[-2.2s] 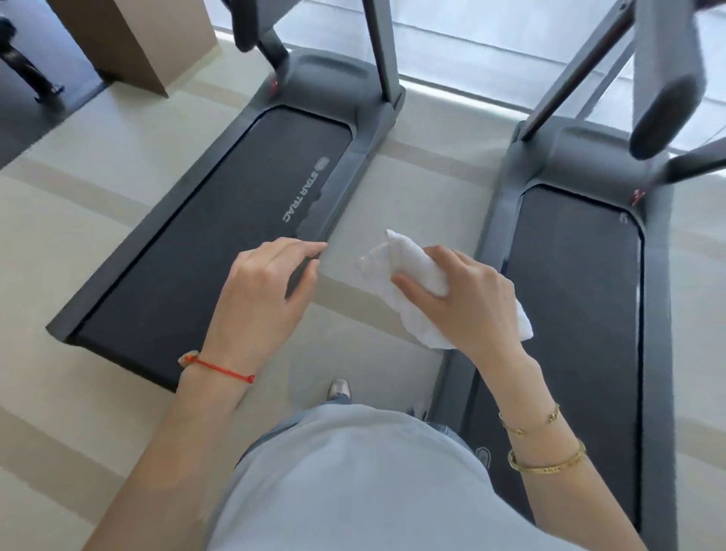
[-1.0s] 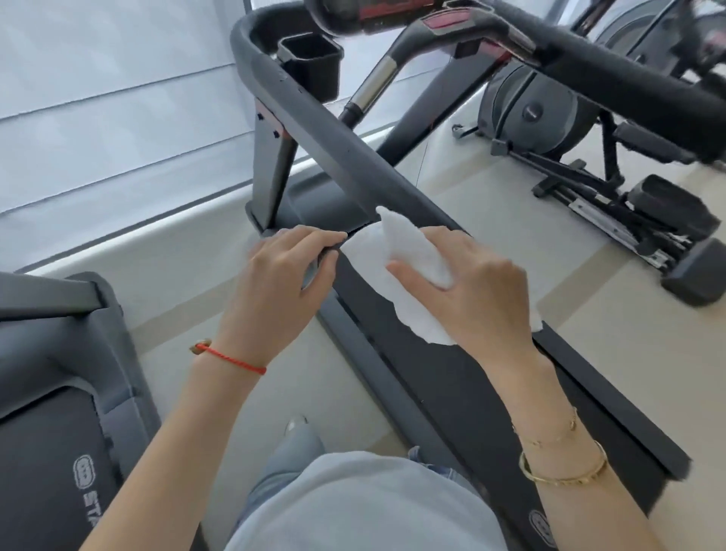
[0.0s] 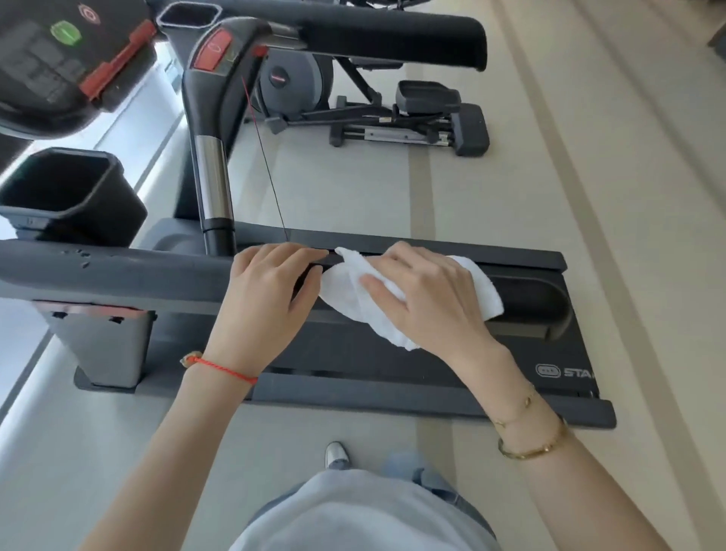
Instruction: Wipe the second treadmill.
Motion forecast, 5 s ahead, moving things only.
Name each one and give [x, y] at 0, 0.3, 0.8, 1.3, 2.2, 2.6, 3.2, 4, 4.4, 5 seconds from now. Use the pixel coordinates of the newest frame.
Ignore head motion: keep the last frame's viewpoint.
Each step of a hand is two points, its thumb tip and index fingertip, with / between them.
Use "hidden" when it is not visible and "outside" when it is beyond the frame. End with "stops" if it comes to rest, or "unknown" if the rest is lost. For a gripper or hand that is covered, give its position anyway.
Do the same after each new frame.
white cleaning cloth: [391, 295] [410, 295] [431, 302] [475, 305] [531, 303] [436, 298] [210, 277] [254, 277] [224, 278] [83, 267]
left hand: [310, 268]/[322, 258] [312, 271]/[322, 264] [351, 274]/[360, 266] [400, 281]/[405, 273] [438, 287]/[437, 272] [362, 279]/[363, 262] [115, 251]/[135, 236] [128, 254]/[150, 249] [99, 252]/[121, 243] outside
right hand: [371, 269]/[377, 273] [387, 267]/[391, 277] [405, 293]/[411, 263] [461, 284]/[472, 280] [533, 287]/[531, 291] [412, 277]/[427, 274] [178, 257]/[198, 249] [247, 242]/[273, 270] [206, 254]/[224, 250] [51, 252]/[82, 240]

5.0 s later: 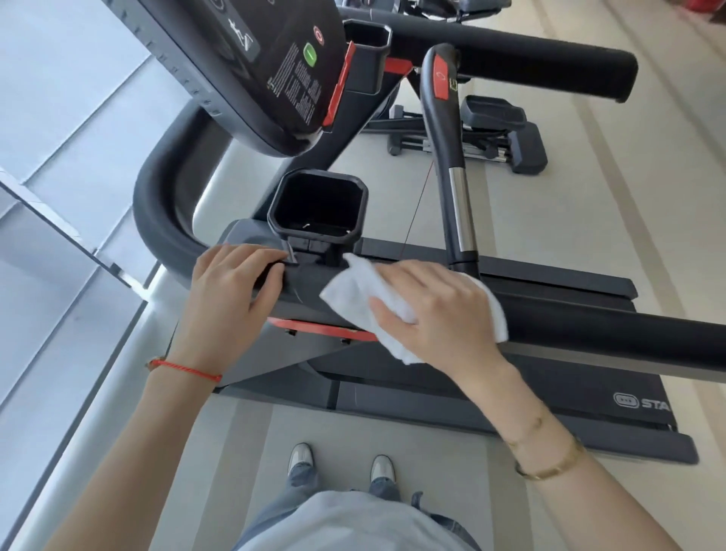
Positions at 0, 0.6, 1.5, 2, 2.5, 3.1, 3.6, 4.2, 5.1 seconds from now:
white cleaning cloth: [395, 304] [370, 295] [410, 303] [400, 300] [391, 226] [329, 188] [336, 193] [320, 192] [352, 214]
left hand: [274, 266]/[282, 260] [265, 258]/[280, 264] [263, 258]/[280, 266] [263, 259]/[281, 263] [263, 234]/[274, 236] [273, 196]/[277, 182] [277, 195]/[279, 179] [277, 197]/[280, 184] [285, 195]/[288, 166]
right hand: [376, 290]/[381, 275] [355, 268]/[372, 278] [412, 267]/[425, 296] [401, 266]/[415, 290] [392, 202]/[412, 225] [332, 177]/[327, 163] [336, 181]/[329, 168] [317, 184]/[311, 167] [344, 208]/[363, 179]

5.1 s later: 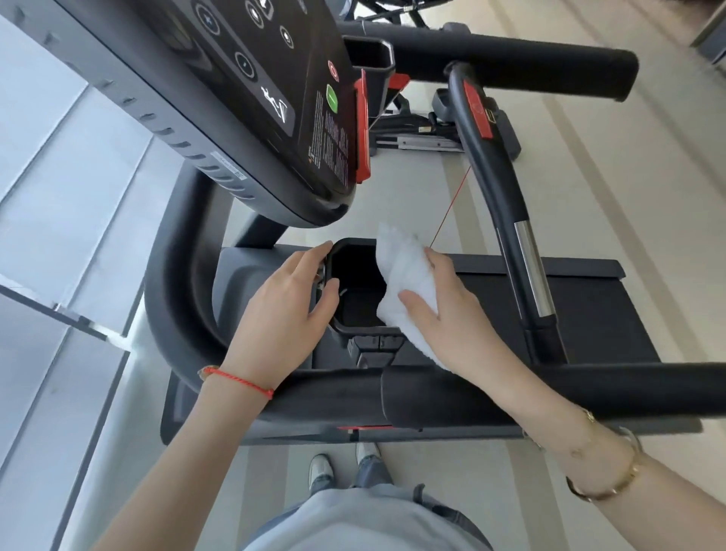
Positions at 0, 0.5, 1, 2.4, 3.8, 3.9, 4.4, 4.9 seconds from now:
white cleaning cloth: [413, 289] [376, 259] [376, 260] [393, 330] [373, 261] [400, 263] [413, 266] [414, 284]
left hand: [335, 279]/[330, 240] [332, 278]/[326, 244] [333, 278]/[327, 245] [325, 267]/[328, 245] [330, 276]/[324, 251] stops
right hand: [406, 285]/[418, 244] [373, 256]/[356, 235] [373, 254]/[367, 242] [382, 338]/[398, 326] [370, 252]/[350, 227] [388, 253]/[376, 235] [400, 257]/[390, 244] [401, 275]/[402, 234]

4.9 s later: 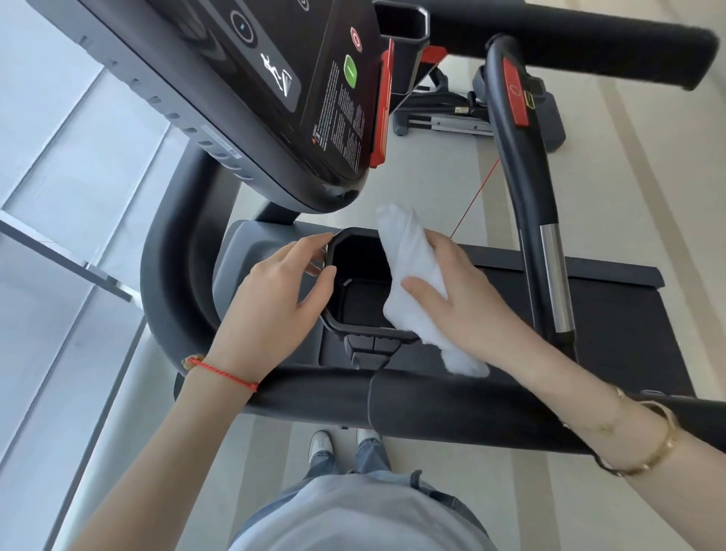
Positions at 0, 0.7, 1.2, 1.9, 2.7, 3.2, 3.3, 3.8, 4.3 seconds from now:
white cleaning cloth: [420, 284] [416, 273] [384, 256] [369, 254] [416, 292] [376, 255] [411, 267] [396, 337] [405, 332]
left hand: [331, 268]/[332, 233] [329, 268]/[330, 234] [330, 268]/[329, 239] [331, 266]/[330, 242] [331, 269]/[332, 233] [330, 269]/[331, 242] [330, 268]/[333, 235] [311, 258]/[325, 238] [308, 282]/[322, 261]
right hand: [405, 273]/[412, 229] [401, 252]/[413, 240] [376, 248]/[370, 228] [362, 244]/[360, 231] [404, 283]/[418, 244] [374, 251]/[368, 234] [394, 255]/[397, 243] [373, 348]/[370, 307] [388, 352]/[407, 332]

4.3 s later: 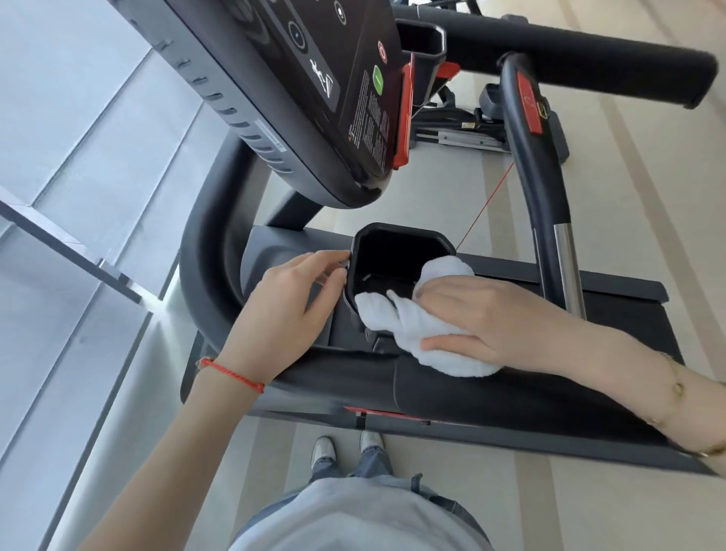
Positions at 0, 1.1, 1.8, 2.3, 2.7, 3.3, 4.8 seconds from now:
white cleaning cloth: [429, 319] [370, 323] [390, 257] [388, 252] [384, 251] [412, 256] [392, 256]
left hand: [339, 270]/[350, 253] [331, 265]/[340, 245] [361, 273]/[352, 238] [362, 274]/[353, 239] [362, 274]/[355, 242] [362, 275]/[356, 231] [360, 275]/[354, 249]
right hand: [414, 335]/[429, 321] [352, 315]/[384, 316] [375, 251]/[370, 220] [372, 238]/[370, 225] [373, 237]/[364, 223] [404, 237]/[397, 225] [381, 241]/[356, 215]

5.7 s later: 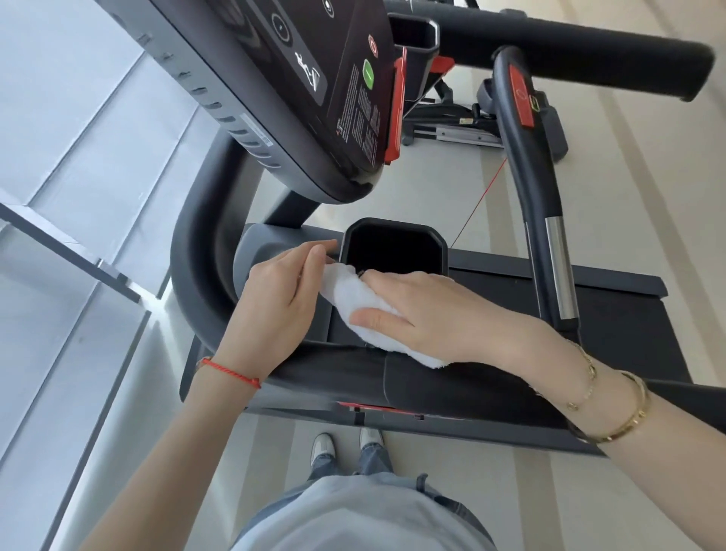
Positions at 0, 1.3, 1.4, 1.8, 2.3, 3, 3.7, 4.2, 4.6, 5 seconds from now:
white cleaning cloth: [372, 312] [401, 249] [419, 256] [382, 245] [451, 273] [463, 396] [627, 409] outside outside outside
left hand: [314, 249]/[336, 243] [352, 269]/[348, 231] [352, 269]/[348, 230] [352, 270]/[346, 231] [347, 273]/[344, 241] [363, 376]/[379, 352] [548, 395]/[551, 381] outside outside outside
right hand: [353, 311]/[380, 309] [382, 239]/[364, 214] [402, 246]/[387, 208] [366, 242]/[351, 205] [438, 261]/[432, 225] [436, 386]/[450, 369] [624, 392]/[616, 393] outside outside outside

